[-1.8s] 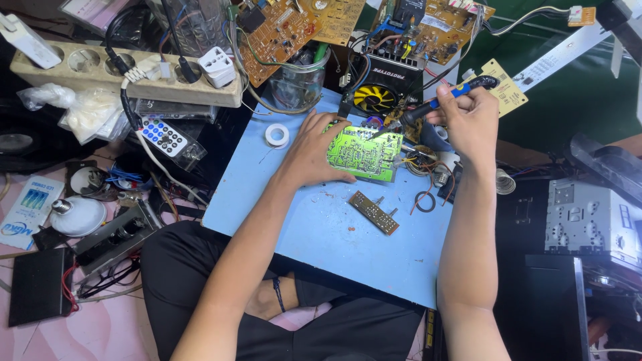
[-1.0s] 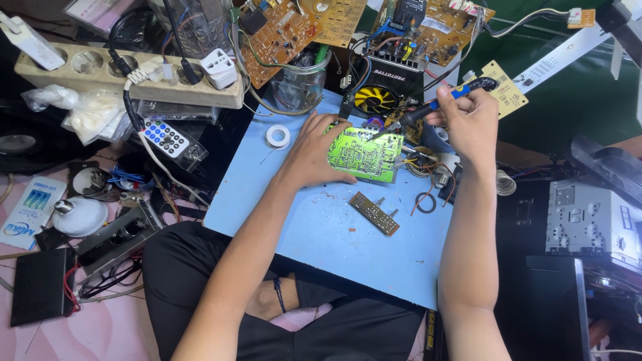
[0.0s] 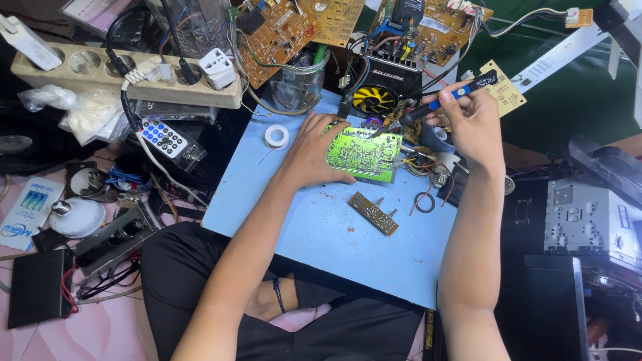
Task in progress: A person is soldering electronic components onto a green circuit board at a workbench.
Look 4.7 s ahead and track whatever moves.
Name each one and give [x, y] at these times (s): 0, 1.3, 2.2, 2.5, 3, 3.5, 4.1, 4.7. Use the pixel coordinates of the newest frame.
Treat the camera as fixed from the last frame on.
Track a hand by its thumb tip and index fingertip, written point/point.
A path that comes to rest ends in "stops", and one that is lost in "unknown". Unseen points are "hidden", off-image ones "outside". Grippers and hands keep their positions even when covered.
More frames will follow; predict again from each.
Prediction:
left hand: [354, 183]/[349, 126] [355, 184]/[349, 127] [348, 182]/[350, 130] [349, 189]/[347, 136] [342, 190]/[344, 129] [352, 186]/[344, 123] [353, 185]/[347, 125] [359, 176]/[347, 124]
right hand: [443, 89]/[441, 91] [452, 87]/[449, 89] [438, 94]/[437, 99] [438, 96]/[437, 99] [446, 90]/[444, 93] [431, 96]/[436, 97] [437, 91]/[436, 96] [443, 91]/[440, 95]

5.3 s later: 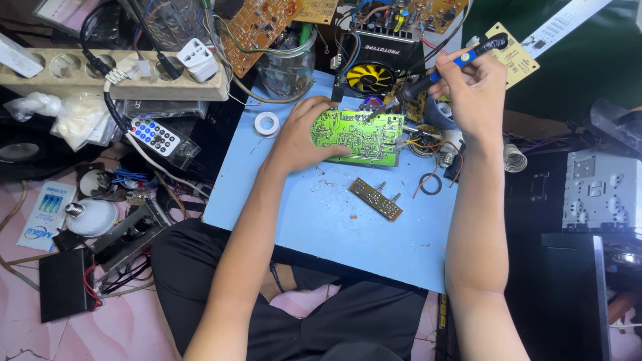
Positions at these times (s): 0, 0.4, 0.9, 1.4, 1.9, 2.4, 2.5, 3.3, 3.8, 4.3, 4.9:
left hand: [349, 151]/[338, 106] [349, 170]/[342, 106] stops
right hand: [440, 56]/[438, 63] [438, 60]/[437, 66] [439, 61]/[436, 66] [452, 58]/[447, 65] stops

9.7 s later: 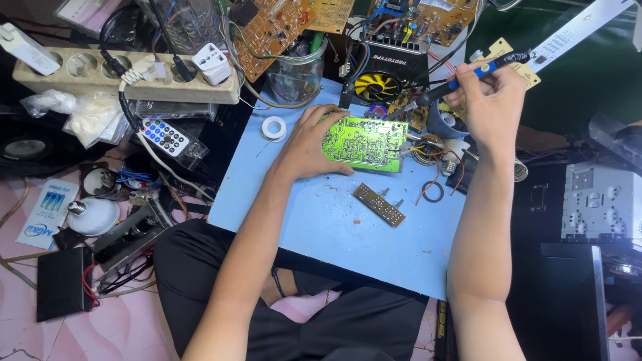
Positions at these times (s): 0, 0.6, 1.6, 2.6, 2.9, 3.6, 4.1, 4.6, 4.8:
blue and black soldering iron: [451, 85] [435, 87] [415, 88] [414, 90] [414, 92] [416, 98] stops
left hand: [354, 175]/[349, 113] [353, 151]/[338, 104] [320, 110]/[324, 102] stops
right hand: [460, 67]/[457, 71] [443, 68]/[438, 74] [414, 77]/[417, 79] [412, 79]/[416, 81] [410, 83]/[414, 85] [410, 99]/[416, 96] stops

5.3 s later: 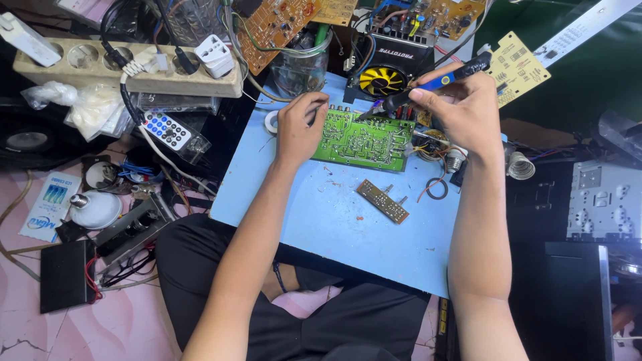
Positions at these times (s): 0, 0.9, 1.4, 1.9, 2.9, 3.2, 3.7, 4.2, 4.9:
right hand: [411, 91]/[418, 88] [415, 86]/[416, 82] [413, 86]/[416, 81] [414, 93]/[419, 88] [405, 83]/[416, 81] [408, 76]/[418, 79] [417, 72]/[423, 78] stops

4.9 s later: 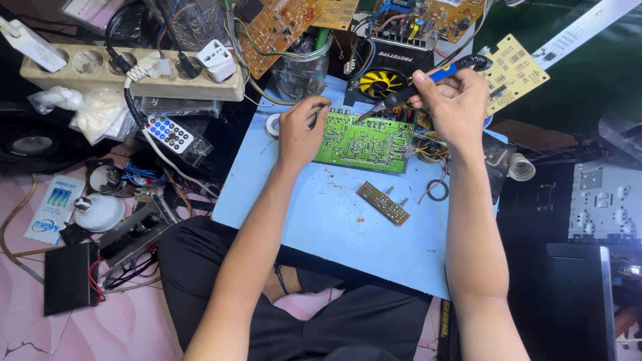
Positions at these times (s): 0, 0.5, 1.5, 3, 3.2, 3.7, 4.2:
blue and black soldering iron: [423, 83] [425, 83] [436, 90] stops
right hand: [418, 75]/[424, 81] [417, 74]/[426, 82] [431, 83]/[435, 86] stops

